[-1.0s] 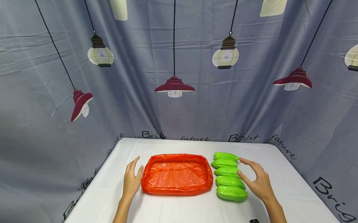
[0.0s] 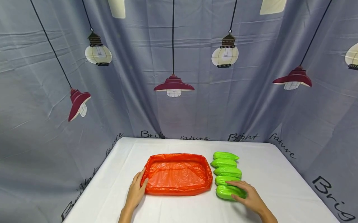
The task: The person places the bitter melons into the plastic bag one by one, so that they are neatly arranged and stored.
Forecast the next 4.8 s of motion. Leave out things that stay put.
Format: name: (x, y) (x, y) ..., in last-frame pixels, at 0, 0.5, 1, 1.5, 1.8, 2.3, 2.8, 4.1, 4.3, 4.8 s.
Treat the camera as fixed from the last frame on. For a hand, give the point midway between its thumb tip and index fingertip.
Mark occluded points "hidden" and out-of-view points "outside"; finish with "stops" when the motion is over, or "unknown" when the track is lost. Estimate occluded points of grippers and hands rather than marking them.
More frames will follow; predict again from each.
green bitter melon: (231, 193) (230, 195) (229, 201) (229, 202) (226, 202) (224, 188) (205, 159) (157, 173) stops
right hand: (231, 189) (230, 195) (229, 198) (227, 199) (227, 198) (227, 184) (208, 158) (159, 171) stops

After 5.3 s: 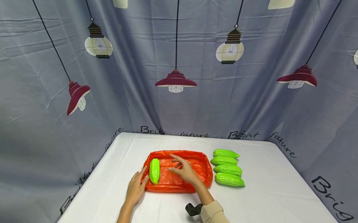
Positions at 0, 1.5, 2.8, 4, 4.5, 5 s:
green bitter melon: (229, 180) (229, 179) (228, 191) (205, 161) (177, 154) (168, 163)
right hand: (172, 162) (231, 173) (229, 187) (207, 159) (180, 151) (169, 159)

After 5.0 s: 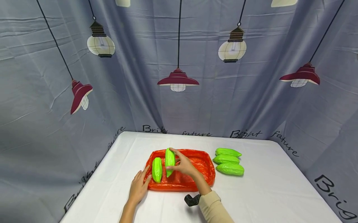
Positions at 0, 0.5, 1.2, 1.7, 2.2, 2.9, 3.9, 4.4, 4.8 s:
green bitter melon: (170, 162) (168, 168) stops
green bitter melon: (230, 169) (230, 169) (230, 169) (230, 169) (230, 169) (229, 169) (231, 174) (231, 178) (229, 181)
right hand: (171, 158) (168, 165) (168, 166) (178, 159) (210, 151) (231, 163) (231, 174) (232, 178) (231, 180)

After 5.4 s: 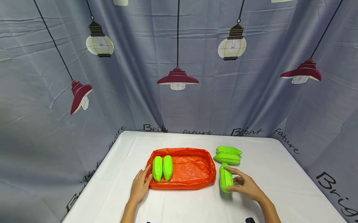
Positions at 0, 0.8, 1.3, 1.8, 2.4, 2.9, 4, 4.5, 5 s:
green bitter melon: (226, 178) (207, 160) (185, 153) (179, 161) (179, 167) stops
right hand: (230, 179) (211, 161) (189, 155) (180, 161) (179, 166) (179, 165) (207, 147) (226, 150) (228, 155)

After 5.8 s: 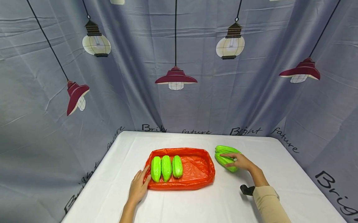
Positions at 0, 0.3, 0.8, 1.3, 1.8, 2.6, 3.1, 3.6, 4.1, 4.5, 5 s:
green bitter melon: (226, 162) (226, 164) (225, 168) (224, 171) (216, 162) (191, 159) (188, 164) stops
right hand: (226, 161) (228, 164) (227, 168) (228, 171) (220, 164) (193, 161) (189, 165) (188, 166) (189, 167) (190, 165) (206, 151)

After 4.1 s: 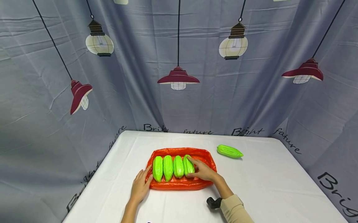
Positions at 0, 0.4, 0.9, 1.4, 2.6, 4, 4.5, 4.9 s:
green bitter melon: (229, 152) (229, 152) (229, 152) (229, 152) (228, 151) (229, 161) (228, 163) (222, 160)
right hand: (190, 167) (192, 165) (208, 152) (225, 141) (229, 151) (232, 161) (231, 164) (224, 160)

